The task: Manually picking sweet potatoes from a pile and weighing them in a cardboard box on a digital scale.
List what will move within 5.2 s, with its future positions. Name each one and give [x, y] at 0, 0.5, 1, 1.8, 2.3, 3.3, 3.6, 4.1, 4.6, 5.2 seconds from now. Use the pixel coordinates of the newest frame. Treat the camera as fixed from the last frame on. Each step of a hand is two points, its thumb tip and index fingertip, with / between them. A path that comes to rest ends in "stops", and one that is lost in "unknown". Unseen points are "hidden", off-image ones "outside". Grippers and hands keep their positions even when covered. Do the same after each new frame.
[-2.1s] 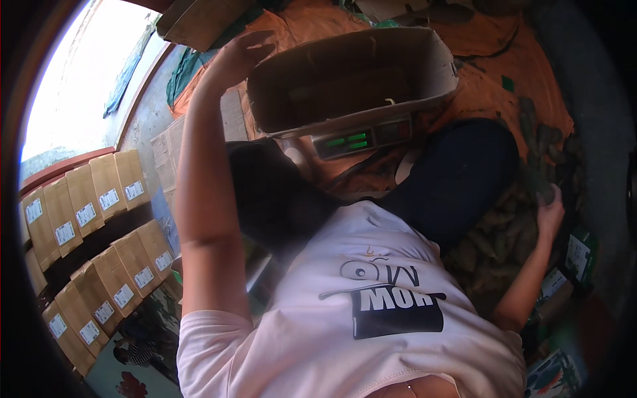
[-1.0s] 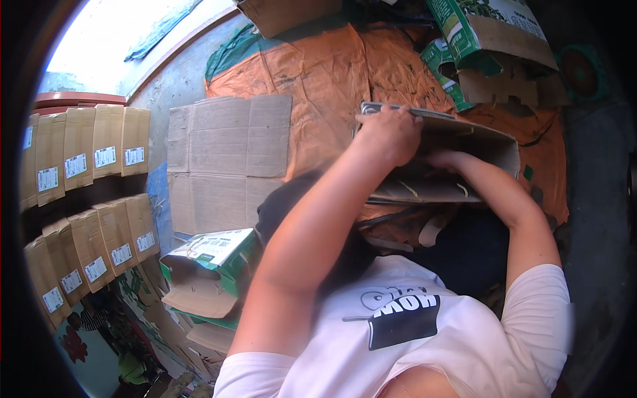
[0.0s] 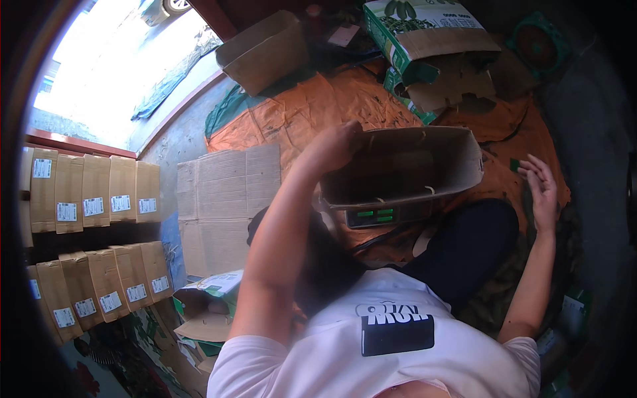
thick brown sweet potato: hidden hidden hidden hidden hidden [531, 158] [423, 157] [380, 171] hidden hidden
left hand: [356, 140]/[358, 129] [319, 117]/[321, 113] [285, 128]/[284, 124] [284, 132]/[282, 130] [302, 138]/[306, 130] [350, 136]/[350, 124] [344, 136]/[352, 132] [357, 142]/[359, 145] [348, 141]/[365, 129] [331, 116]/[336, 102]
right hand: [530, 169]/[527, 155] [485, 298]/[486, 292] [481, 283]/[491, 279] [471, 293]/[478, 284] [472, 285]/[480, 278] [540, 182]/[545, 154] [449, 173]/[438, 143] [382, 175]/[375, 160] [419, 159]/[406, 141] [492, 280]/[496, 273]

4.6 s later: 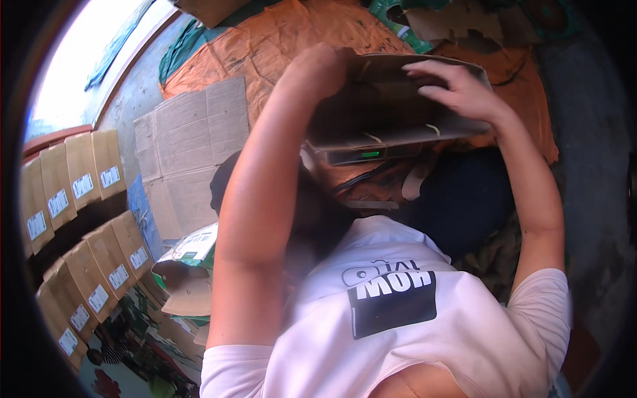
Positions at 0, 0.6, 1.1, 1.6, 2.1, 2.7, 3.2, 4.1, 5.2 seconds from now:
brown sweet potato: hidden hidden hidden hidden hidden hidden [556, 199] [396, 91] hidden
left hand: [333, 66]/[355, 52] [310, 35]/[317, 20] [270, 10]/[267, 5] [205, 38]/[208, 37] [198, 64]/[198, 57] [217, 39]/[218, 31] [336, 33]/[346, 16] [363, 67]/[368, 60] [322, 50]/[343, 36]
right hand: [425, 92]/[408, 69] [481, 227]/[484, 219] [392, 252]/[395, 249] [450, 253]/[456, 250] [448, 260]/[454, 254] [427, 244]/[447, 239] [546, 194]/[561, 201] [420, 103]/[398, 72] [466, 215]/[469, 213]

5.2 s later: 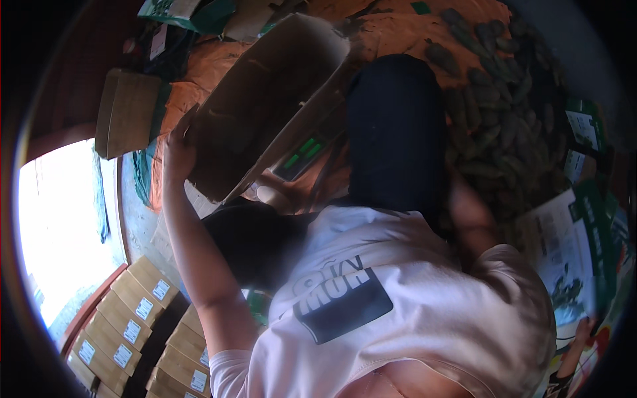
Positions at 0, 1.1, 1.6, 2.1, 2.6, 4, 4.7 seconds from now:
green and white printed carton: [562, 254] [562, 254] [494, 68] [485, 22] outside outside outside
left hand: [190, 128]/[193, 106] [193, 119]/[194, 106] [196, 122]/[198, 105] [199, 124]/[200, 102] [199, 128]/[201, 102] [198, 128]/[197, 100] [213, 111]/[215, 98]
right hand: [456, 134]/[459, 129] [510, 144]/[509, 150] [506, 103]/[498, 98] [504, 34]/[504, 37] outside [429, 86]/[432, 59] [317, 70]/[275, 54]

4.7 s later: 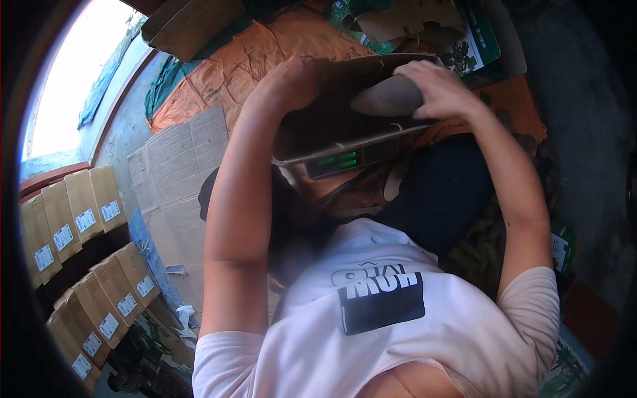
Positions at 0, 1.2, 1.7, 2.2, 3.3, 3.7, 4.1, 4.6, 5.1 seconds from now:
yellowish sweet potato: hidden hidden hidden hidden [530, 111] [357, 94] hidden hidden hidden
left hand: [320, 74]/[324, 64] [295, 76]/[305, 62] [285, 70]/[290, 60] [278, 66]/[281, 61] [293, 71]/[302, 53] [290, 74]/[299, 59] [278, 74]/[292, 57] [265, 68]/[278, 54] [245, 66]/[253, 60]
right hand: [420, 107]/[399, 71] [513, 142]/[512, 136] [478, 192]/[480, 188] [425, 197]/[430, 189] [517, 119]/[529, 111] [376, 102]/[363, 80] [360, 121]/[361, 105] [506, 185]/[508, 180] [435, 218]/[442, 214]

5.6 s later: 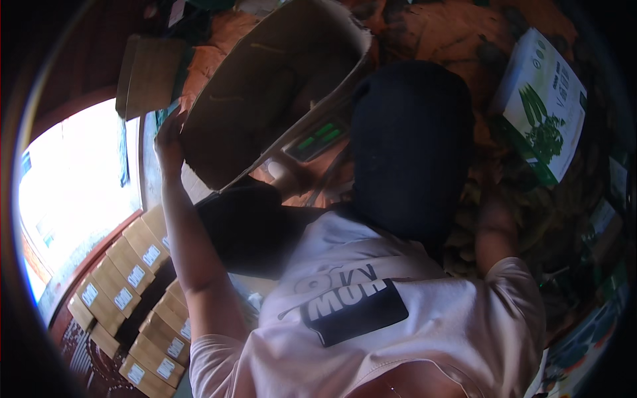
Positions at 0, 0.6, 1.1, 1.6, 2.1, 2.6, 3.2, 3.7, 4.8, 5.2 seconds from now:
plump tan sweet potato: hidden hidden outside [298, 59] [303, 55] stops
grey-brown sweet potato: hidden hidden hidden hidden hidden hidden hidden hidden [272, 85] [273, 130]
left hand: [174, 121]/[179, 108] [188, 105]/[192, 89] [211, 98]/[214, 77] [213, 98]/[219, 77] [204, 96]/[207, 76] [180, 101]/[183, 89] [179, 110]/[172, 97] [172, 106]/[175, 94] [206, 103]/[207, 83] [209, 98]/[208, 80]
right hand: [476, 159]/[489, 150] [479, 121]/[498, 107] [339, 27]/outside [294, 67]/[269, 49] [507, 54]/[508, 45] [451, 152]/[454, 148] [429, 111]/[435, 108] [433, 106]/[449, 100] [295, 95]/[243, 72] [259, 112]/[229, 96]

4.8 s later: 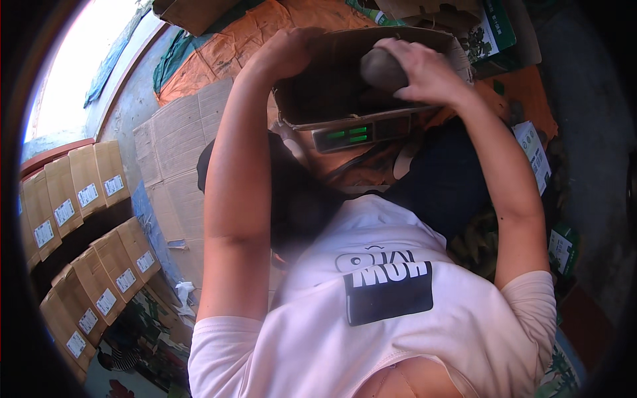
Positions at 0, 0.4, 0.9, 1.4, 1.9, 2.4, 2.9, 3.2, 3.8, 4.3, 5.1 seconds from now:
open brown cardboard box: [368, 78] [368, 78] [368, 78] [368, 78] [368, 78] [374, 77] [312, 43] [212, 107] [226, 275] stops
grey-brown sweet potato: [383, 70] [340, 105] [340, 105] [340, 105] [340, 105] [340, 105] [340, 105] [340, 105] [340, 105] hidden hidden
left hand: [323, 42]/[327, 28] [318, 40]/[322, 27] [302, 31]/[307, 18] [296, 24]/[302, 13] [313, 40]/[311, 24] [310, 51]/[313, 50] [232, 34]/[235, 32] [168, 161]/[167, 153] [173, 277]/[175, 276] [163, 241]/[160, 232] [314, 12]/[317, 1]
right hand: [401, 89]/[380, 45] [364, 82]/[350, 52] [516, 124]/[518, 114] [505, 150]/[506, 142] [465, 109]/[469, 82] [446, 101]/[444, 101] [390, 40]/[391, 41] [247, 77]/[251, 78] [260, 267]/[260, 267] [409, 72]/[404, 60] [510, 224]/[512, 228]

